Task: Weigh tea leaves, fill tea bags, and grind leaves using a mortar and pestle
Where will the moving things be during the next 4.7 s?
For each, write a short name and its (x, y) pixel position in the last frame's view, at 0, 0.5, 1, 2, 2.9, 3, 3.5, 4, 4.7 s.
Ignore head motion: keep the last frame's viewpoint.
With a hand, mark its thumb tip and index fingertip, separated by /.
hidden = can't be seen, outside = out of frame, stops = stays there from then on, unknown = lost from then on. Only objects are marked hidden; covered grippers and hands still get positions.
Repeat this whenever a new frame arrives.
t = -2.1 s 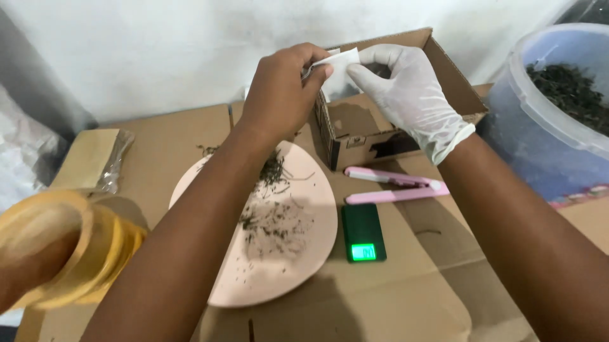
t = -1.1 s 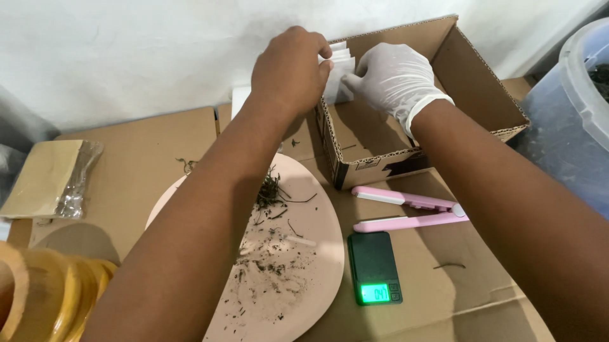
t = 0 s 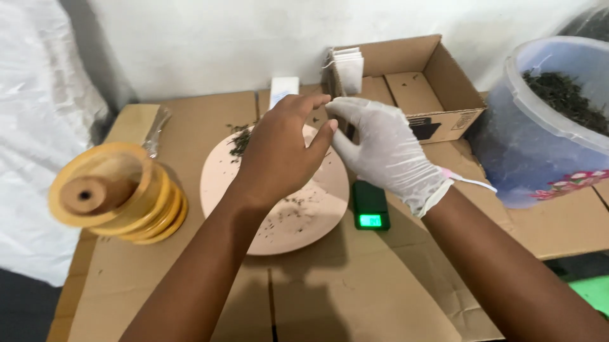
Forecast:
pink plate with tea leaves: (276, 195) (276, 195) (274, 189) (239, 129) (223, 133) (225, 134) (216, 136) stops
left hand: (332, 123)/(329, 99) (274, 253)/(276, 215) (256, 229)/(239, 199) (243, 162)/(218, 135) (255, 187)/(229, 153) (256, 191)/(232, 156) (250, 189)/(228, 156) (237, 180)/(224, 151) (223, 183)/(216, 162)
right hand: (331, 127)/(321, 110) (279, 259)/(281, 213) (312, 191)/(318, 160) (301, 145)/(300, 109) (280, 133)/(282, 112) (279, 135)/(281, 113) (271, 138)/(273, 119) (266, 135)/(273, 112) (223, 168)/(217, 131)

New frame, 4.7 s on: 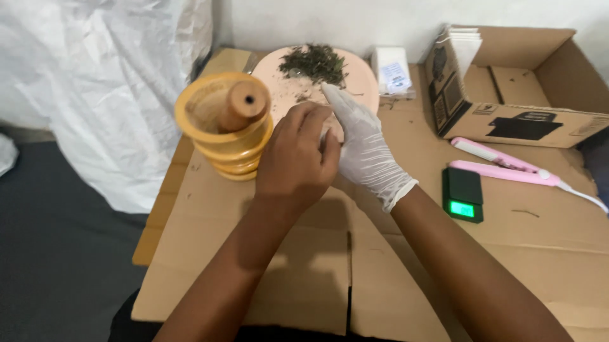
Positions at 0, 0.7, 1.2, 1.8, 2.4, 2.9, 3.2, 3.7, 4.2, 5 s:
yellow wooden mortar: (226, 128) (236, 116) (347, 131) (375, 148) (348, 142) stops
brown wooden pestle: (241, 106) (242, 110) (371, 142) (345, 108) (373, 135) stops
left hand: (332, 133)/(331, 109) (255, 127)/(215, 108) (378, 171)/(355, 120) (357, 123)/(357, 117) (402, 165)/(391, 130) (469, 110)/(491, 54) (570, 86)/(589, 22) outside outside outside
right hand: (324, 121)/(328, 81) (237, 153)/(256, 94) (355, 174)/(391, 108) (386, 180)/(410, 142) (400, 165)/(428, 105) (463, 119)/(481, 61) (547, 106)/(581, 34) outside outside outside

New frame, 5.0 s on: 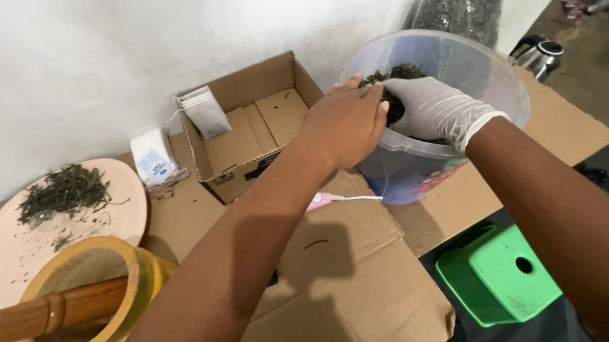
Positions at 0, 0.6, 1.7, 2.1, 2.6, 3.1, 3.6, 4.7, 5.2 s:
left hand: (385, 103)/(380, 88) (384, 104)/(379, 85) (384, 105)/(380, 89) (385, 104)/(379, 79) (386, 104)/(381, 101) (387, 105)/(379, 95) stops
right hand: (380, 127)/(376, 98) (381, 116)/(389, 95) (386, 133)/(380, 114) (390, 101)/(384, 89) (391, 109)/(380, 98) (382, 124)/(405, 110) (383, 121)/(387, 113) (387, 172)/(381, 150) (392, 169)/(392, 157)

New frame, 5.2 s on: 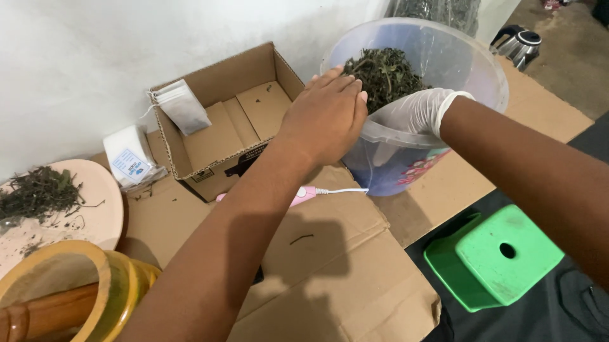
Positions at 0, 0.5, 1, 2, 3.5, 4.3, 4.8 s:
handful of dried tea leaves: hidden hidden hidden hidden (392, 51) (400, 41) (396, 48)
left hand: (366, 95)/(359, 84) (364, 95)/(357, 85) (367, 94)/(362, 85) (367, 97)/(362, 85) (366, 97)/(361, 84) (365, 95)/(352, 49) (375, 36)/(356, 69)
right hand: (376, 162)/(375, 150) (381, 164)/(371, 148) (381, 166)/(363, 147) (360, 134)/(357, 119) (390, 53)/(387, 32) (394, 39)/(396, 23) (386, 52)/(386, 29)

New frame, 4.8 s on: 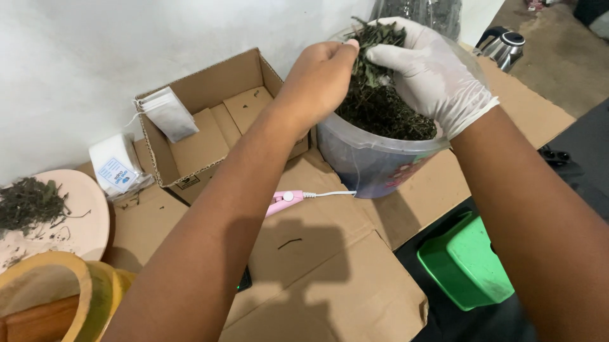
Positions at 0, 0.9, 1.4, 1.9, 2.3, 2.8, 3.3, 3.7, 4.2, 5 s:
handful of dried tea leaves: (375, 51) (371, 46) (310, 57) (132, 140) outside (48, 276) (88, 306) (91, 302) (91, 309) (64, 307)
left hand: (354, 40)/(336, 73) (363, 47)/(343, 32) (297, 58)/(299, 74) (96, 154)/(103, 190) outside outside outside/(27, 333) outside/(42, 328) outside/(7, 305) outside/(4, 217)
right hand: (366, 55)/(365, 33) (355, 51)/(349, 27) (287, 64)/(279, 41) (66, 172)/(51, 139) outside (33, 290)/(41, 255) (51, 299)/(60, 262) (74, 285)/(51, 264) (72, 285)/(57, 275) (32, 259)/(45, 237)

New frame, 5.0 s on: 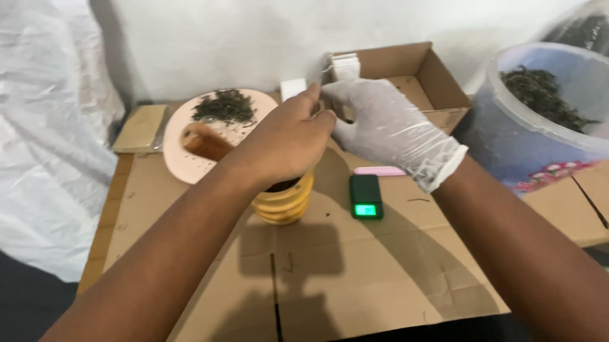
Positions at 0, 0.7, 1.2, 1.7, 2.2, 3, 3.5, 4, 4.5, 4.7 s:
left hand: (336, 112)/(315, 86) (515, 66)/(512, 40) (521, 84)/(511, 103) (516, 86)/(518, 87) (514, 89)/(514, 92) (516, 89)/(526, 77) (516, 90)/(524, 88) (515, 89)/(523, 74) (515, 89)/(519, 86) (518, 88)/(523, 80)
right hand: (322, 116)/(320, 109) (533, 58)/(518, 51) (508, 125)/(503, 126) (501, 125)/(499, 126) (498, 129)/(497, 128) (529, 89)/(531, 69) (527, 76)/(527, 74) (497, 137)/(491, 108) (497, 113)/(513, 108) (499, 135)/(492, 141)

